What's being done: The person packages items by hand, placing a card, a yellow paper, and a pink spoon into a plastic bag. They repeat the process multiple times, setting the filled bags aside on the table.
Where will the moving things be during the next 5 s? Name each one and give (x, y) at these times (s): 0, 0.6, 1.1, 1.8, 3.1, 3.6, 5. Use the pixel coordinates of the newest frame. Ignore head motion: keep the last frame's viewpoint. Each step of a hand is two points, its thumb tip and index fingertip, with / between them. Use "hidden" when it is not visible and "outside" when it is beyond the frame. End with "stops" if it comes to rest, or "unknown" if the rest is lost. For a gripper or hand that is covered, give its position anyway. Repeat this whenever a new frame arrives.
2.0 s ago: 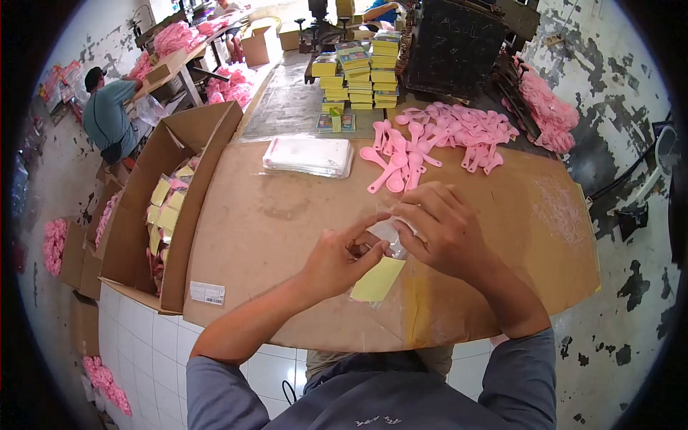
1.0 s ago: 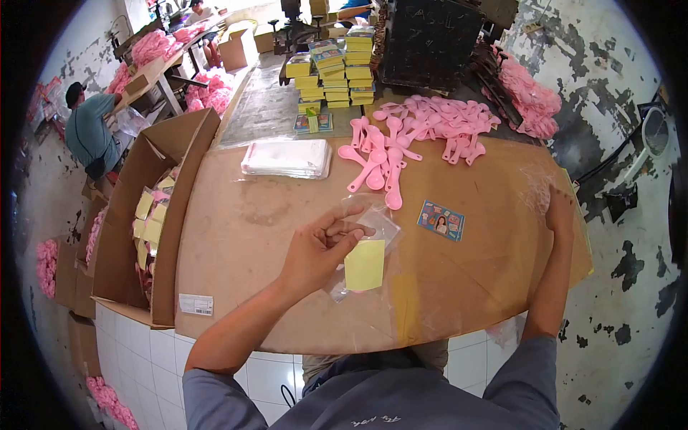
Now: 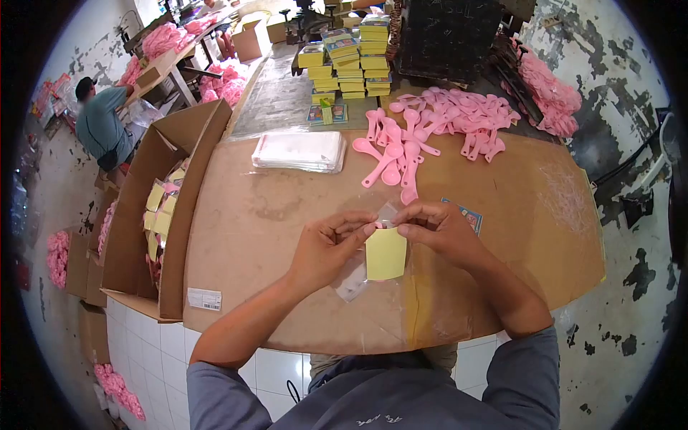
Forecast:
clear plastic bag: (359, 267) (359, 267) (359, 267) (359, 267) (359, 267) (384, 254) (388, 257)
blue printed card with yellow back: (464, 216) (464, 216) (464, 216) (464, 216) (457, 219) (460, 217) (416, 241)
left hand: (370, 228)/(373, 219) (373, 232)/(379, 214) (368, 233)/(377, 225) (371, 233)/(378, 225) (365, 234)/(355, 221) (367, 235)/(364, 219) (384, 252)/(382, 216)
right hand: (401, 230)/(393, 222) (406, 225)/(398, 218) (409, 227)/(401, 221) (408, 234)/(401, 223) (464, 226)/(464, 204) (469, 209)/(469, 202) (422, 237)/(416, 214)

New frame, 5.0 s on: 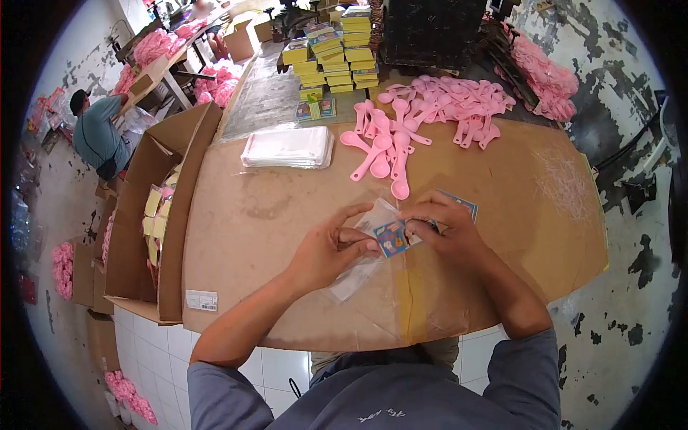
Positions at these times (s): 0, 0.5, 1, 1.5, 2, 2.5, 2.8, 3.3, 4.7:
clear plastic bag: (363, 255) (360, 261) (351, 263) (348, 270) (337, 270) (309, 284) (305, 285) (299, 315) (360, 277)
blue printed card with yellow back: (400, 235) (364, 255) (355, 252) (360, 257) (359, 254) (358, 261) (358, 267) (357, 277) (372, 262)
pink plastic spoon: (400, 176) (400, 176) (408, 183) (394, 196) (357, 266) (371, 259) (375, 236) (348, 296) (368, 286)
left hand: (372, 247)/(369, 210) (370, 243)/(371, 212) (361, 232)/(365, 215) (368, 236)/(372, 218) (363, 231)/(374, 222) (359, 234)/(363, 200) (364, 250)/(371, 214) (355, 242)/(355, 211) (357, 227)/(363, 212)
right hand: (411, 230)/(403, 207) (397, 244)/(390, 232) (399, 177)/(402, 165) (393, 188)/(392, 147) (388, 203)/(378, 185) (393, 222)/(378, 215) (392, 226)/(381, 213) (372, 232)/(364, 213) (397, 247)/(385, 215)

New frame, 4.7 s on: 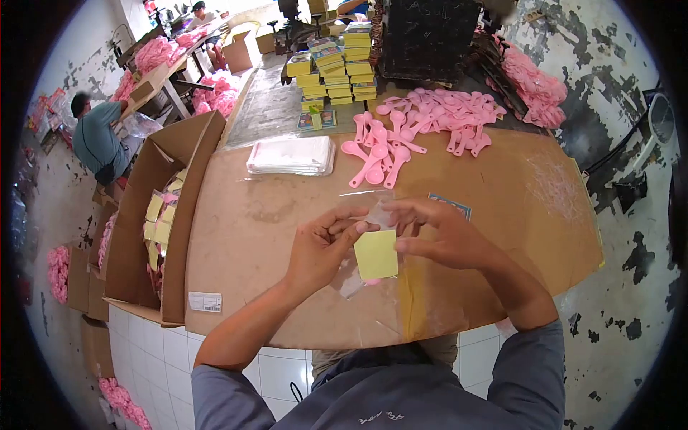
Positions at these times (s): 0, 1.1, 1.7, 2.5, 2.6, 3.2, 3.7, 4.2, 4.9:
clear plastic bag: (376, 249) (384, 250) (381, 236) hidden hidden hidden hidden hidden hidden
blue printed card with yellow back: (376, 255) (384, 249) (381, 234) hidden hidden hidden hidden hidden hidden
pink plastic spoon: (372, 281) (380, 280) (381, 263) hidden hidden hidden hidden hidden hidden
clear plastic bag: (353, 275) (353, 275) (353, 275) (353, 275) (372, 249) (361, 256) (367, 247) (366, 259) (370, 247)
blue printed card with yellow back: (453, 206) (453, 206) (453, 206) (447, 212) (446, 211) (398, 250) (413, 209) (397, 237) (383, 223)
left hand: (361, 225)/(366, 213) (358, 228)/(367, 225) (367, 228)/(372, 214) (367, 231)/(360, 219) (367, 231)/(361, 216) (358, 224)/(355, 220) (363, 225)/(360, 205) (375, 244)/(375, 219) (370, 232)/(366, 207)
right hand: (398, 242)/(387, 214) (402, 227)/(393, 224) (401, 242)/(388, 209) (453, 215)/(454, 195) (455, 215)/(455, 198) (407, 241)/(400, 233) (420, 207)/(414, 194) (401, 227)/(395, 209) (409, 215)/(404, 207)

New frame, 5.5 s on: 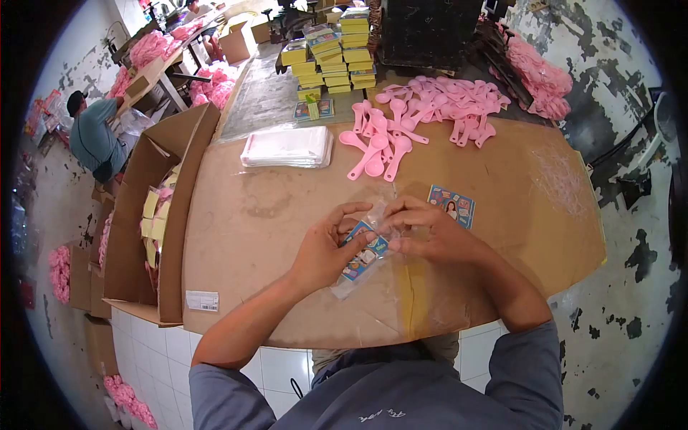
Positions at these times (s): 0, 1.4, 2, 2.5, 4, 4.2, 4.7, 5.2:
clear plastic bag: (363, 254) (359, 259) (369, 262) (376, 250) (381, 247) (381, 251) stops
blue printed card with yellow back: (363, 250) (359, 257) (375, 269) (382, 262) (379, 252) stops
pink plastic spoon: (397, 157) (386, 223) (377, 264) hidden hidden hidden hidden hidden
left hand: (371, 237)/(369, 208) (368, 234)/(370, 218) (372, 242)/(383, 216) (371, 245)/(374, 214) (360, 221)/(370, 219) (361, 222)/(371, 218) (353, 227)/(360, 215) (355, 226)/(363, 221)
right hand: (391, 245)/(384, 233) (399, 214)/(379, 184) (404, 238)/(392, 231) (402, 218)/(392, 204) (519, 177)/(517, 156) (416, 235)/(407, 210) (395, 219)/(388, 214) (398, 225)/(392, 220)

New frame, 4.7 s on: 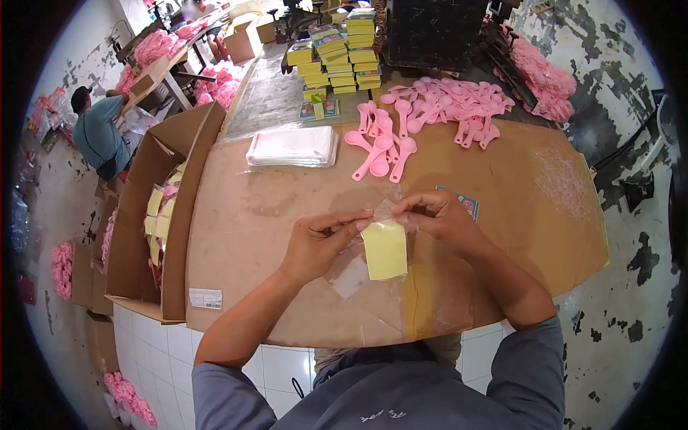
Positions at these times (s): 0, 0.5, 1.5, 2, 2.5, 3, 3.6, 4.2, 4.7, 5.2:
clear plastic bag: (385, 247) (386, 252) (384, 234) (211, 131) hidden hidden hidden hidden hidden hidden
blue printed card with yellow back: (385, 249) (386, 252) (384, 235) (204, 131) hidden hidden hidden hidden hidden hidden
pink plastic spoon: hidden hidden (362, 211) (234, 134) hidden hidden hidden hidden hidden hidden
clear plastic bag: (353, 271) (353, 271) (353, 271) (353, 271) (375, 249) (372, 250) (364, 242) (368, 253) (375, 258) (371, 252)
blue printed card with yellow back: (460, 202) (460, 202) (460, 202) (460, 202) (457, 206) (435, 230) (413, 246) (425, 203) (409, 234) (382, 240)
left hand: (358, 226)/(365, 214) (360, 225)/(368, 221) (356, 217)/(360, 197) (200, 170)/(215, 147) (370, 234)/(366, 216) (364, 231)/(362, 217) (350, 210)/(350, 204) (370, 233)/(367, 207) (380, 246)/(382, 217) (376, 240)/(377, 211)
right hand: (400, 218)/(393, 214) (403, 225)/(396, 220) (400, 239)/(389, 213) (448, 179)/(443, 162) (460, 209)/(459, 192) (435, 226)/(433, 219) (411, 241)/(407, 233) (424, 200)/(419, 183) (408, 226)/(398, 208) (401, 231)/(396, 220)

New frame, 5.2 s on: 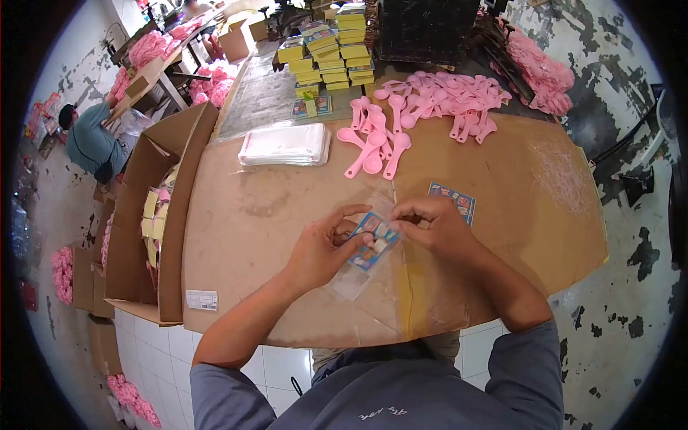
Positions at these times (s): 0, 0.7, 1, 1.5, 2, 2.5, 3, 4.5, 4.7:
clear plastic bag: (363, 252) (359, 246) (359, 254) (358, 239) (358, 239) (360, 249) (357, 276) (371, 250) (369, 247)
blue printed card with yellow back: (371, 241) (352, 246) (357, 252) (349, 246) (354, 258) (361, 275) (359, 283) (370, 256) (369, 255)
pink plastic spoon: (397, 154) (402, 172) (393, 191) (349, 263) (390, 230) (363, 268) (339, 301) (361, 284) (360, 284)
left hand: (368, 239)/(369, 210) (360, 227)/(360, 206) (366, 236)/(369, 217) (355, 223)/(363, 213) (364, 241)/(363, 200) (357, 239)/(360, 209) (365, 251)/(366, 218) (353, 225)/(360, 218) (353, 225)/(359, 221)
right hand: (394, 230)/(389, 219) (406, 171)/(394, 145) (404, 176)/(399, 141) (388, 209)/(374, 193) (404, 218)/(394, 211) (387, 203)/(380, 187) (378, 203)/(374, 194) (563, 163)/(565, 157) (562, 163)/(564, 152)

